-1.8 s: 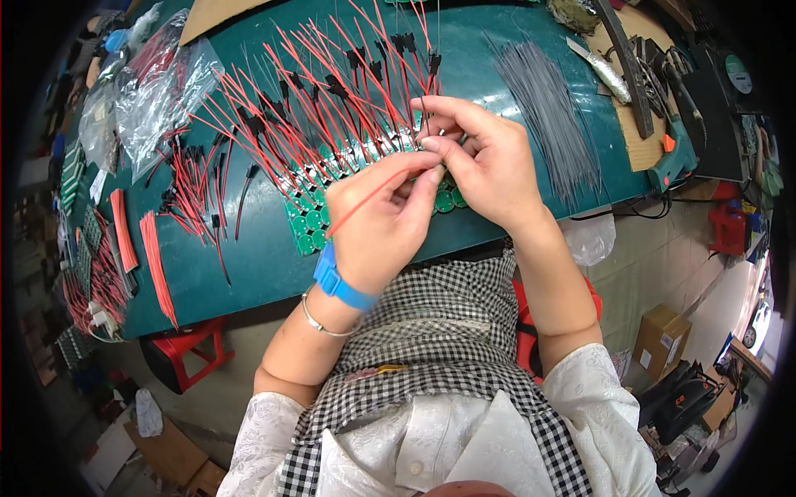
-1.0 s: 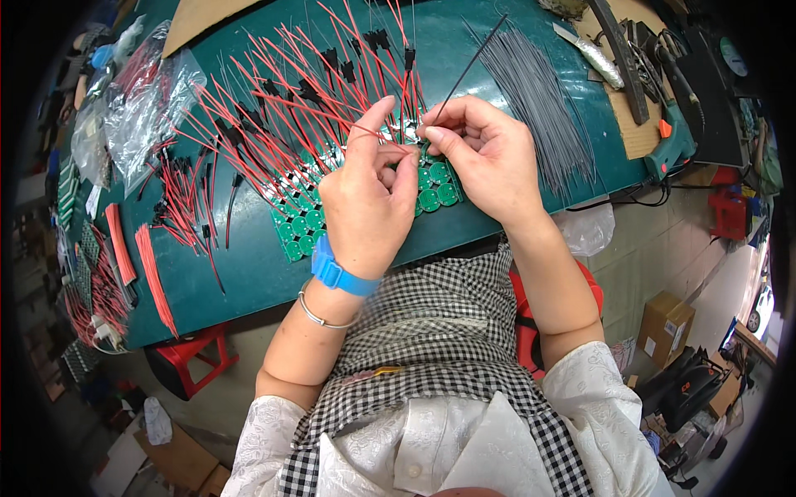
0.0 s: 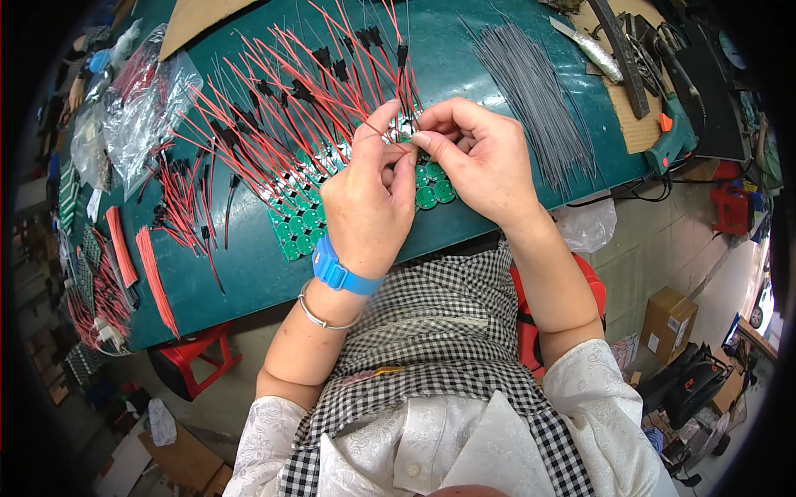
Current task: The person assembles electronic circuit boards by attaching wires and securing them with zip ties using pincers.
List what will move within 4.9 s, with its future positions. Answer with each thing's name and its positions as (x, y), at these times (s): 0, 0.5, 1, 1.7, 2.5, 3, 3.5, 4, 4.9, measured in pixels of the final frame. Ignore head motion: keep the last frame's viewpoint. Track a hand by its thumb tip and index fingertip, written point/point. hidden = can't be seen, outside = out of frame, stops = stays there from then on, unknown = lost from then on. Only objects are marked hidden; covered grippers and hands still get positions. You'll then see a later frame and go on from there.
thin gray wire: hidden hidden hidden hidden hidden hidden hidden (497, 71) (480, 71)
left hand: (407, 153)/(392, 112) (408, 148)/(391, 112) (406, 151)/(393, 105) (237, 195)/(220, 171) (166, 285)/(164, 299) (145, 264)/(143, 265) (306, 203)/(306, 202) (426, 141)/(418, 140) (425, 140)/(421, 137)
right hand: (421, 136)/(423, 123) (430, 128)/(422, 121) (433, 129)/(422, 123) (542, 96)/(538, 79) (587, 106)/(589, 99) (577, 108)/(581, 108) (507, 119)/(511, 110) (462, 119)/(457, 117) (448, 124)/(446, 121)

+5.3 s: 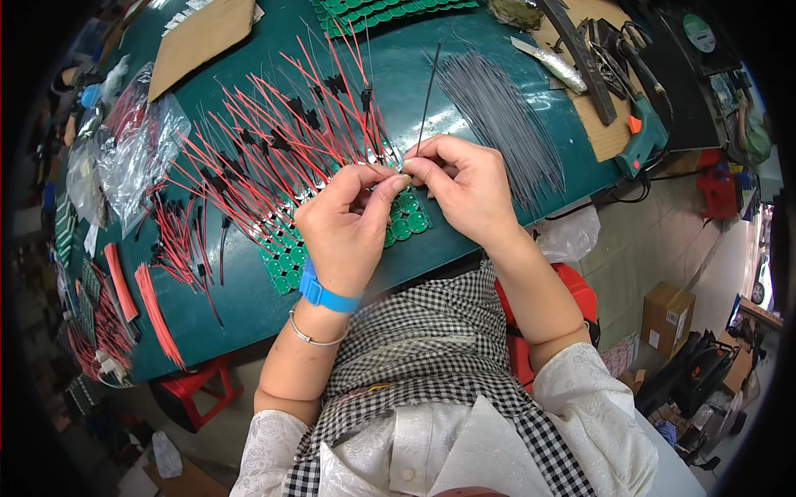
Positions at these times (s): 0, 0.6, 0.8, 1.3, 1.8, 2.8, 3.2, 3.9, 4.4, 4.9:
red-black cable with black connector: (209, 296) hidden hidden hidden hidden (308, 262) (359, 270) (291, 246) (293, 243) (285, 240)
red-black cable with black connector: (223, 250) (223, 250) (223, 250) (223, 250) (223, 250) (223, 250) (223, 250) (230, 234) (236, 231) (212, 255)
left hand: (394, 177)/(389, 175) (393, 165)/(392, 151) (359, 163)/(354, 138) (226, 213)/(221, 194) (194, 268)/(188, 275) (314, 299)/(313, 299) (347, 298)/(349, 290) (227, 258)/(216, 266) (239, 256)/(227, 261) (205, 265)/(204, 270)
right hand: (411, 163)/(414, 157) (414, 165)/(404, 150) (379, 179)/(373, 157) (376, 177)/(395, 166) (400, 212)/(414, 205) (332, 281)/(324, 266) (355, 285)/(350, 274) (295, 246)/(295, 242) (310, 239)/(315, 238) (303, 240)/(314, 245)

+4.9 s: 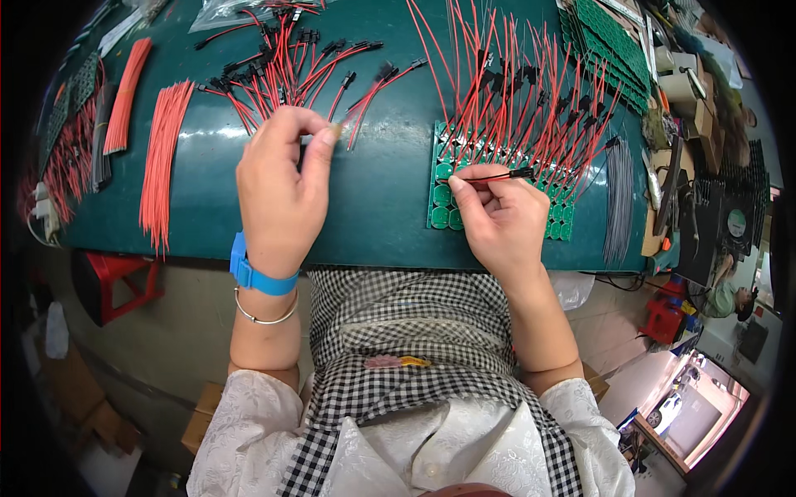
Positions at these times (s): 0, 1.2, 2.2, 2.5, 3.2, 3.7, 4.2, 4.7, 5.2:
red-black cable with black connector: (341, 124) (258, 128) (489, 201) (513, 177) (498, 174) (497, 175) (492, 191) (492, 192) hidden
red-black cable with black connector: (337, 99) (337, 99) (337, 99) (349, 114) (375, 146) (350, 123) (381, 190) (383, 195) (401, 191)
left hand: (326, 130)/(321, 135) (314, 164)/(338, 146) (440, 238)/(444, 227) (372, 97)/(352, 88) (366, 158)/(349, 158) (354, 144)/(344, 154) (391, 195)/(385, 172) (398, 201)/(397, 191) (406, 204)/(407, 192)
right hand: (460, 181)/(467, 193) (459, 179)/(464, 185) (470, 215)/(471, 210) (487, 185)/(490, 183) (471, 178)/(473, 176) (471, 177)/(476, 176) (469, 184)/(479, 196) (468, 185)/(478, 197) (451, 171)/(471, 173)

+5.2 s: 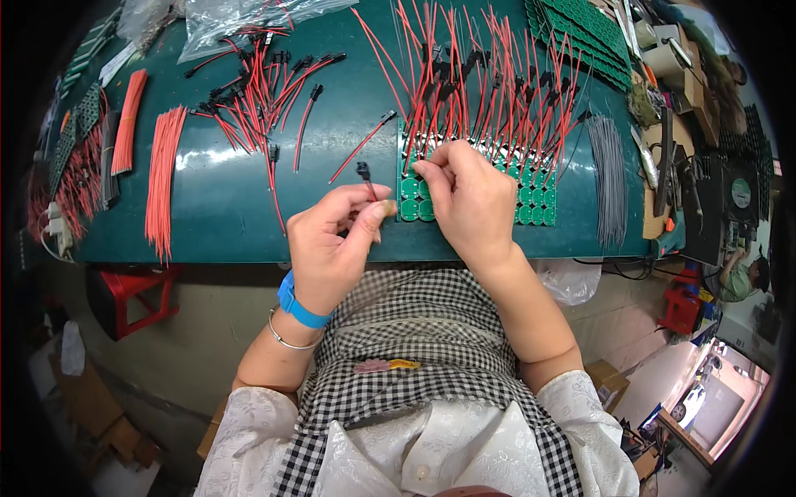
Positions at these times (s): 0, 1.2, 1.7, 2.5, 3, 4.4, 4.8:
red-black cable with black connector: (371, 189) (486, 176) (484, 173) (485, 169) (481, 167) hidden hidden
red-black cable with black connector: (361, 145) (371, 142) (292, 124) (234, 112) (250, 111) (503, 169) (509, 168)
red-black cable with black connector: (302, 127) (302, 127) (302, 127) (302, 127) (302, 127) (299, 124) (328, 124)
left hand: (379, 202)/(380, 191) (348, 163)/(336, 161) (286, 142)/(289, 142) (256, 157)/(252, 125) (268, 160)/(267, 127) (305, 138)/(295, 135) (305, 148)/(295, 152)
right hand: (423, 166)/(442, 166) (463, 173)/(466, 171) (460, 171)/(465, 171) (462, 170)/(468, 173) (459, 168)/(466, 172) (478, 178)/(479, 177) (473, 172)/(475, 170)

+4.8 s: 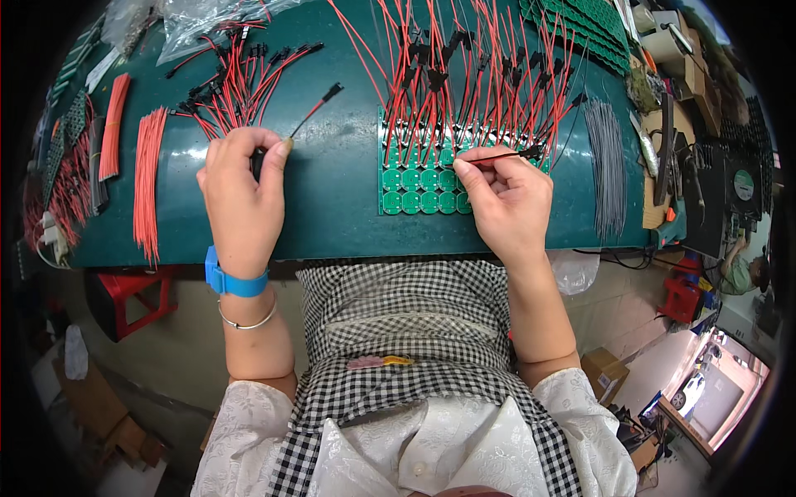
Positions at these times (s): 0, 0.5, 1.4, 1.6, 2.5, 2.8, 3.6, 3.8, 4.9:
red-black cable with black connector: (308, 117) (250, 120) (537, 164) (518, 168) (503, 157) (505, 162) (498, 156) (481, 137) hidden
red-black cable with black connector: hidden hidden (253, 193) (252, 186) (297, 162) (296, 170) (304, 172) (305, 170) (524, 168)
left hand: (285, 143)/(275, 148) (262, 142)/(264, 133) (401, 221)/(402, 217) (260, 177)/(247, 184) (306, 175)/(298, 151) (316, 180)/(326, 172) (324, 183)/(331, 178) (323, 183)/(329, 171) (273, 90)/(244, 97)
right hand: (462, 162)/(464, 159) (459, 163)/(463, 160) (492, 182)/(486, 182) (493, 169)/(494, 173) (479, 160)/(482, 166) (478, 164)/(480, 164) (476, 161)/(480, 159) (463, 157)/(479, 161) (499, 171)/(502, 169)

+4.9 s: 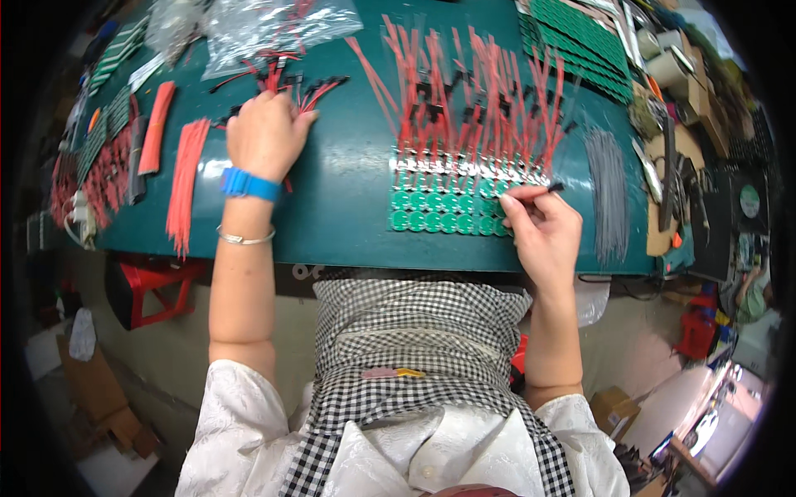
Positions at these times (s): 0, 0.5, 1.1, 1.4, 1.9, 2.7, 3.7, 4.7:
red-black cable with black connector: hidden (322, 139) (316, 128) (302, 109) (295, 128) (484, 228) (540, 188) (538, 190)
red-black cable with black connector: hidden (324, 139) (324, 139) (324, 139) (324, 139) (324, 139) (339, 136) (386, 190)
left hand: (312, 114)/(285, 117) (317, 155)/(296, 169) (300, 147)/(295, 160) (290, 142)/(300, 150) (292, 152)/(305, 150) (454, 238)/(469, 235) (321, 151)/(311, 153) (372, 192)/(368, 192)
right hand: (506, 199)/(509, 198) (507, 194)/(511, 194) (508, 193)/(512, 192) (503, 192)/(510, 192) (505, 192)/(517, 197) (471, 237)/(467, 222) (515, 194)/(519, 193) (516, 195)/(520, 193)

